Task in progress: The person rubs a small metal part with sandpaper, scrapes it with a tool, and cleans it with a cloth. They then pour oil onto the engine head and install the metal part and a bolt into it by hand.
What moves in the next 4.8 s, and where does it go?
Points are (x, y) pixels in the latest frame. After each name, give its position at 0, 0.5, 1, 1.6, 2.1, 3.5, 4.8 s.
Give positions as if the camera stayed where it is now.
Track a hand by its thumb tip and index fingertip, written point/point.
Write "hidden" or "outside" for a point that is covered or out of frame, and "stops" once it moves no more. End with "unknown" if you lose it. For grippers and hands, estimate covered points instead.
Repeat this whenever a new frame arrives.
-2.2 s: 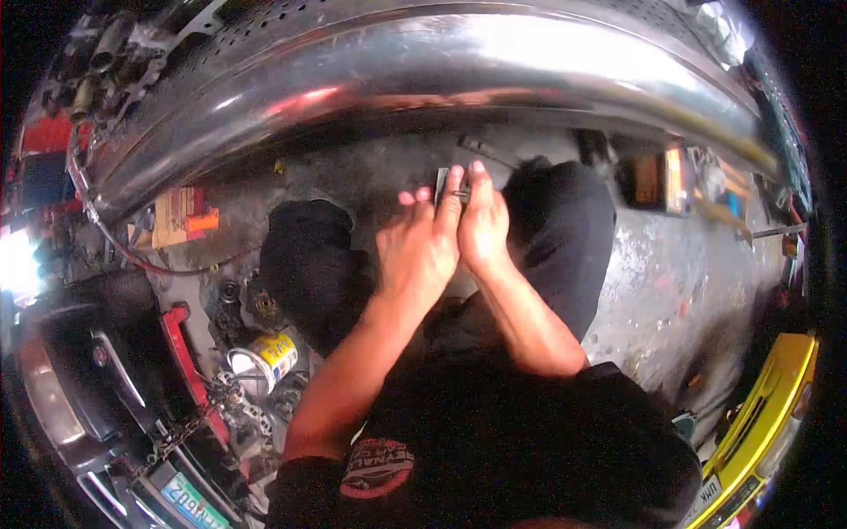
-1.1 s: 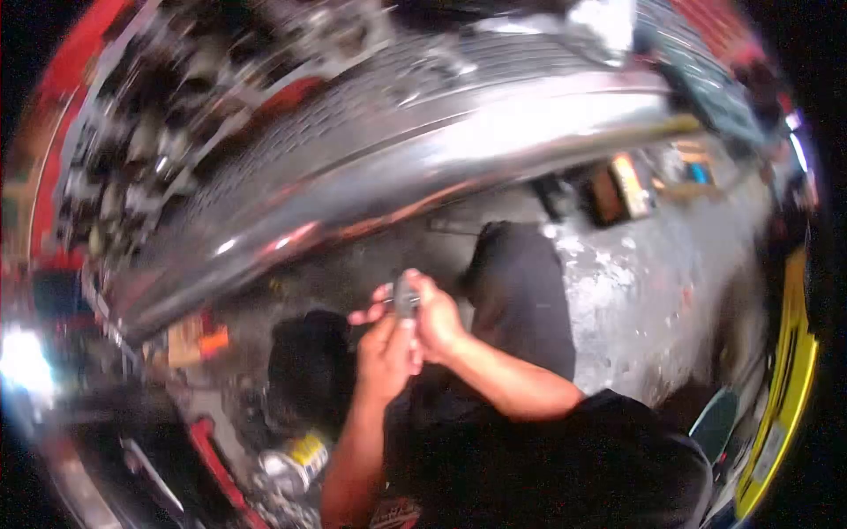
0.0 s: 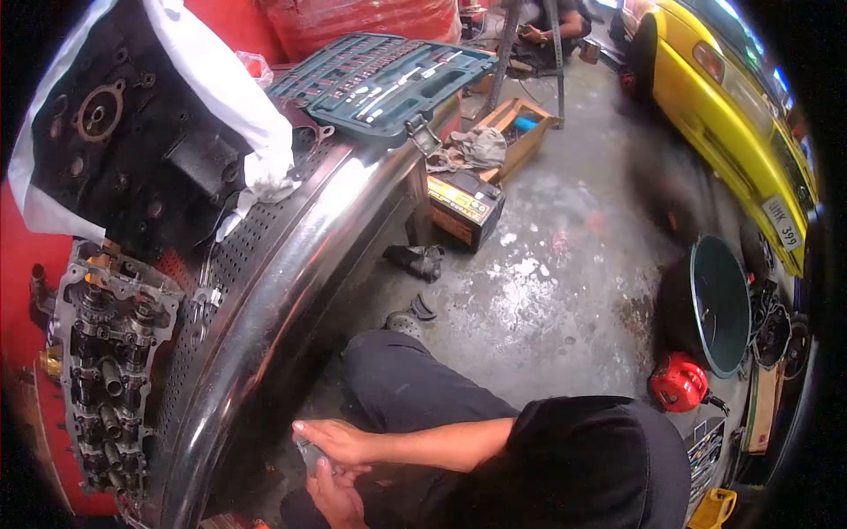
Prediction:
folded gray sandpaper: (311, 458) (312, 439) (309, 444) (306, 456) (316, 449) (313, 437) (324, 451)
left hand: (320, 459)/(327, 448) (322, 447)/(319, 441) (319, 448)/(321, 444) (318, 456)/(303, 445) (323, 453)/(338, 451) (320, 445)/(317, 431) (333, 457)/(346, 443)
right hand: (300, 422)/(310, 444) (302, 418)/(312, 443) (300, 419)/(302, 444) (296, 434)/(295, 451) (303, 411)/(308, 444) (306, 399)/(304, 436) (301, 411)/(294, 409)

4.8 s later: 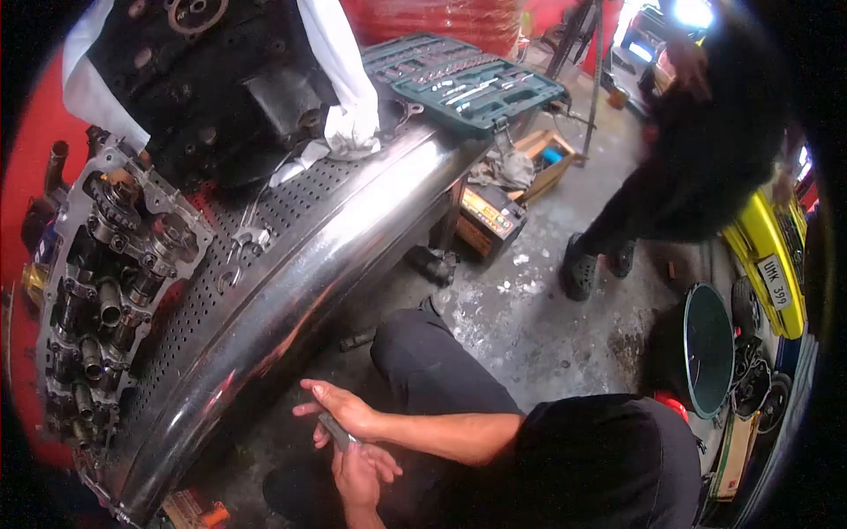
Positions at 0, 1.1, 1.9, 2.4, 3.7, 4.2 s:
folded gray sandpaper: (336, 432) (319, 414) (314, 426) (321, 427) (299, 454) (314, 420)
left hand: (347, 440)/(359, 427) (329, 429)/(349, 419) (322, 431)/(331, 422) (348, 441)/(325, 420) (321, 471)/(294, 444) (347, 436)/(313, 407)
right hand: (317, 387)/(304, 385) (310, 375)/(295, 367) (303, 397)/(301, 396) (315, 386)/(303, 396) (311, 362)/(295, 374) (309, 387)/(295, 393)

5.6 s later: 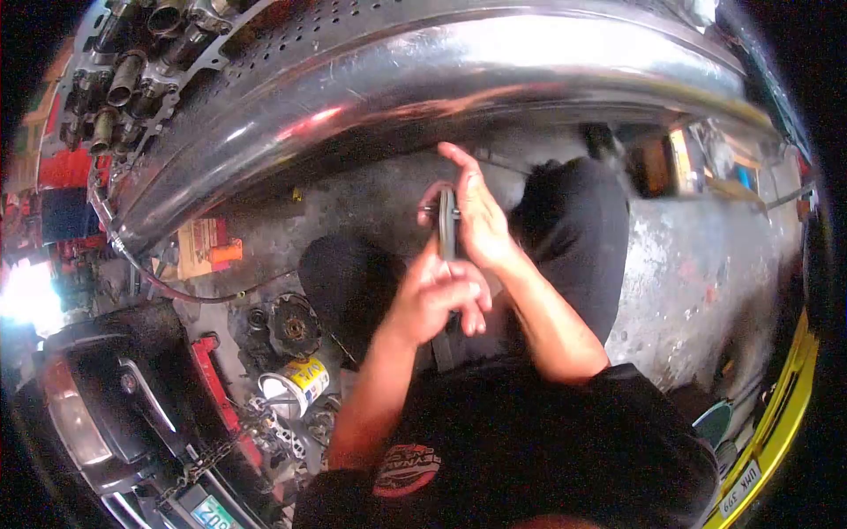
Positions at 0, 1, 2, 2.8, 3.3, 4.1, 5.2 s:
small metal camshaft cap: (445, 212) (415, 218) (418, 235) (450, 215) (452, 223) (448, 219) (456, 202)
folded gray sandpaper: (447, 222) (387, 214) (384, 233) (441, 208) (449, 229) (444, 222) (480, 270)
left hand: (478, 283)/(475, 239) (372, 223)/(372, 214) (368, 229)/(387, 228) (448, 229)/(448, 205) (458, 253)/(462, 234) (442, 246)/(451, 213) (477, 287)/(498, 283)
right hand: (470, 171)/(443, 150) (409, 203)/(412, 220) (414, 205)/(402, 205) (481, 176)/(435, 165) (490, 185)/(443, 181) (483, 181)/(446, 177) (498, 160)/(438, 167)

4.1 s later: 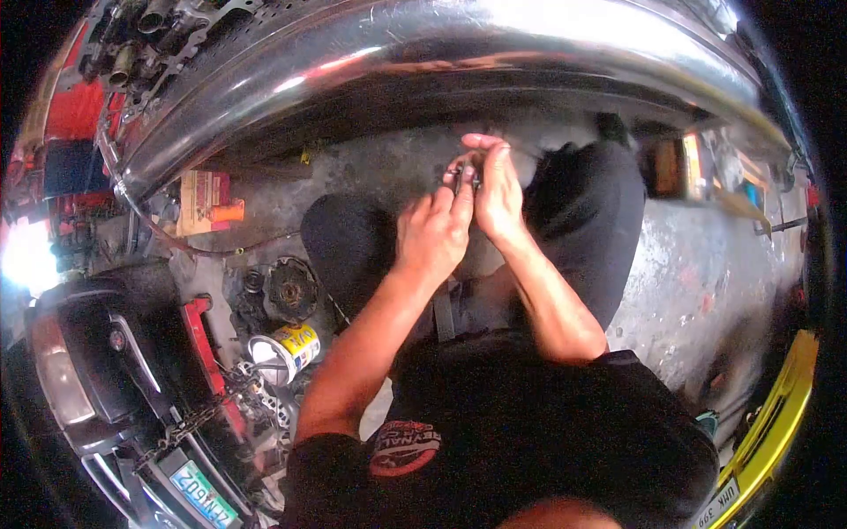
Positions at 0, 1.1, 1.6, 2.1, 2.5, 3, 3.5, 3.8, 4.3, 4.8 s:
small metal camshaft cap: (464, 179) (474, 164) (470, 179) (458, 184) (449, 184) (457, 181) (463, 175) (454, 183) stops
folded gray sandpaper: (459, 183) (497, 226) (456, 180) (459, 184) (444, 177) (461, 187) (434, 196) (458, 191) stops
left hand: (455, 208)/(468, 175) (493, 242)/(513, 242) (468, 204)/(466, 168) (462, 206)/(467, 181) (456, 207)/(457, 180) (467, 213)/(465, 181) (441, 222)/(442, 184) (460, 213)/(464, 189) (457, 205)/(461, 179) (455, 203)/(467, 187)
right hand: (504, 144)/(466, 139) (520, 127)/(459, 128) (502, 138)/(452, 143) (491, 146)/(457, 147) (484, 147)/(452, 148) (490, 144)/(456, 147) (508, 136)/(453, 136) (496, 141)/(445, 146) (491, 148)/(449, 146) (489, 146)/(451, 144)

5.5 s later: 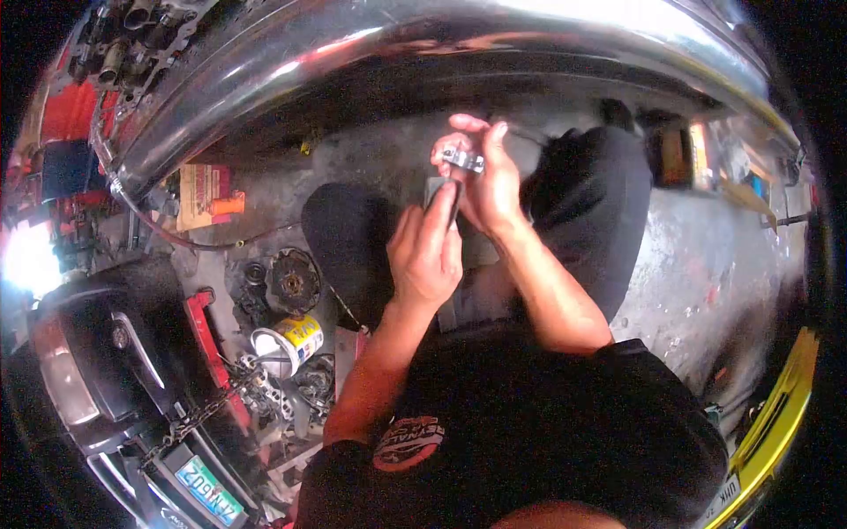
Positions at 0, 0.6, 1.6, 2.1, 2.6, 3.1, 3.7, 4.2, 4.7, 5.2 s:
small metal camshaft cap: (462, 160) (457, 166) (455, 163) (458, 168) (454, 162) (473, 161) (461, 176) (442, 177) (460, 165) (454, 172)
folded gray sandpaper: (439, 196) (447, 175) (458, 159) (453, 162) (448, 166) (342, 171) (443, 180) (430, 182) (447, 171) (452, 179)
left hand: (444, 216)/(443, 182) (449, 193)/(458, 166) (456, 183)/(465, 169) (452, 187)/(458, 151) (449, 182)/(457, 154) (363, 194)/(345, 153) (446, 208)/(456, 163) (437, 219)/(443, 179) (444, 200)/(456, 155) (450, 202)/(459, 161)
right hand: (506, 122)/(453, 121) (493, 133)/(460, 136) (489, 128)/(452, 132) (485, 136)/(461, 136) (487, 124)/(456, 129) (520, 126)/(471, 127) (486, 137)/(453, 140) (462, 146)/(442, 150) (500, 126)/(448, 125) (494, 134)/(451, 135)

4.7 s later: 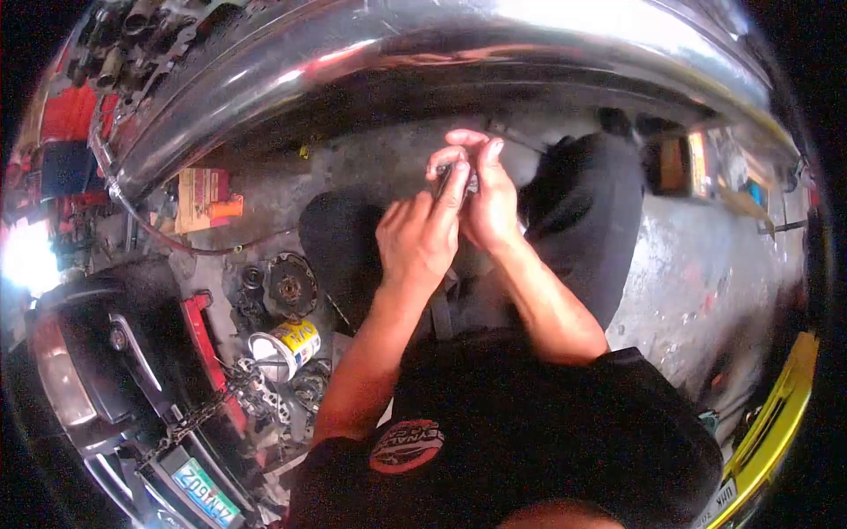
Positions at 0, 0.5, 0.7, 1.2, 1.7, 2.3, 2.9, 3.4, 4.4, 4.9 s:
small metal camshaft cap: (459, 177) (453, 183) (459, 186) (456, 178) (459, 175) (479, 181) stops
folded gray sandpaper: (446, 183) (452, 189) (465, 196) (449, 181) (445, 182) (482, 192) (474, 194) (479, 193) stops
left hand: (443, 212)/(456, 166) (449, 213)/(459, 172) (465, 223)/(477, 199) (451, 207)/(460, 179) (447, 204)/(463, 171) (481, 214)/(490, 189) (476, 226)/(494, 179) (474, 218)/(485, 179) (481, 213)/(494, 190) (476, 216)/(488, 188)
right hand: (501, 138)/(449, 136) (494, 145)/(451, 145) (501, 145)/(454, 149) (492, 147)/(458, 146) (496, 148)/(460, 146) (520, 141)/(476, 146) (536, 141)/(483, 140) (522, 144)/(482, 146) stops

